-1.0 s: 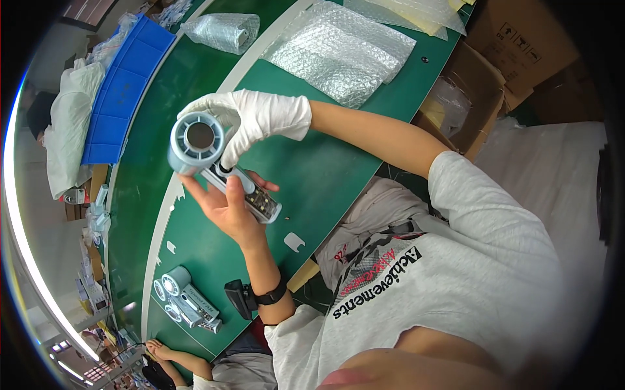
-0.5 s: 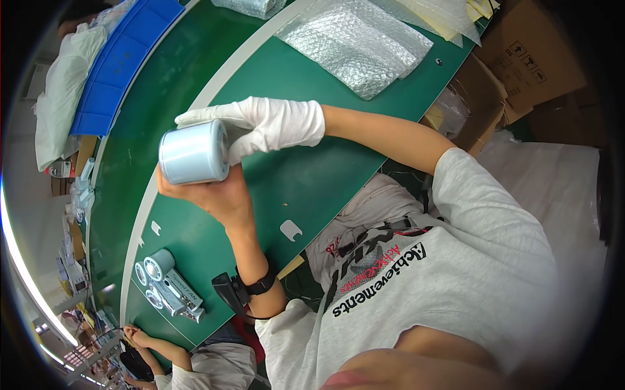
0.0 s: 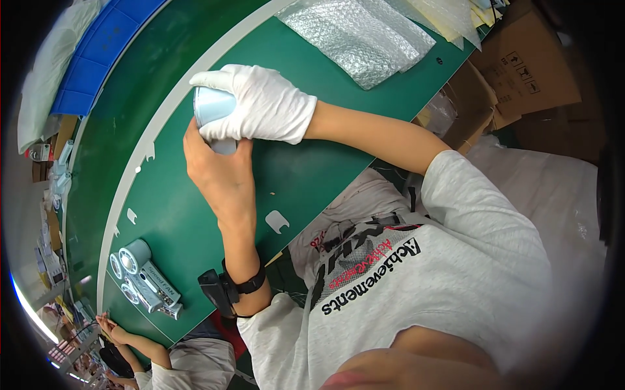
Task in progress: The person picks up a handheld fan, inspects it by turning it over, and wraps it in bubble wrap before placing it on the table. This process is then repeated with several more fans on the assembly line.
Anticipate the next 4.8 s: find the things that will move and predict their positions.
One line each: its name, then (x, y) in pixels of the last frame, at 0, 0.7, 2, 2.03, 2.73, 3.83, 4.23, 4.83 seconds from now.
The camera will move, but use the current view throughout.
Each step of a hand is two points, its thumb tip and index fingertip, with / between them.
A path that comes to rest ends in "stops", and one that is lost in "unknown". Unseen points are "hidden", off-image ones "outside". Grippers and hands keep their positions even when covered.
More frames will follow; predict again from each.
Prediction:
light blue handheld fan: (217, 115) (222, 156) (160, 185) (158, 185) (306, 51) (330, 105) (268, 92) (209, 22)
bubble wrap bag: (350, 44) (350, 44) (350, 44) (350, 44) (335, 36) (215, 108) (191, 101) (200, 16)
left hand: (242, 133)/(198, 115) (163, 163)/(229, 112) (110, 197)/(117, 145) (110, 194)/(116, 143) (334, 85)/(330, 56) (254, 101)/(248, 100) (264, 98)/(262, 99) (144, 235)/(117, 249)
right hand: (209, 137)/(199, 85) (217, 136)/(189, 115) (230, 209)/(189, 185) (226, 204)/(186, 182) (314, 95)/(260, 72) (325, 135)/(308, 105) (282, 120)/(267, 104) (202, 41)/(201, 41)

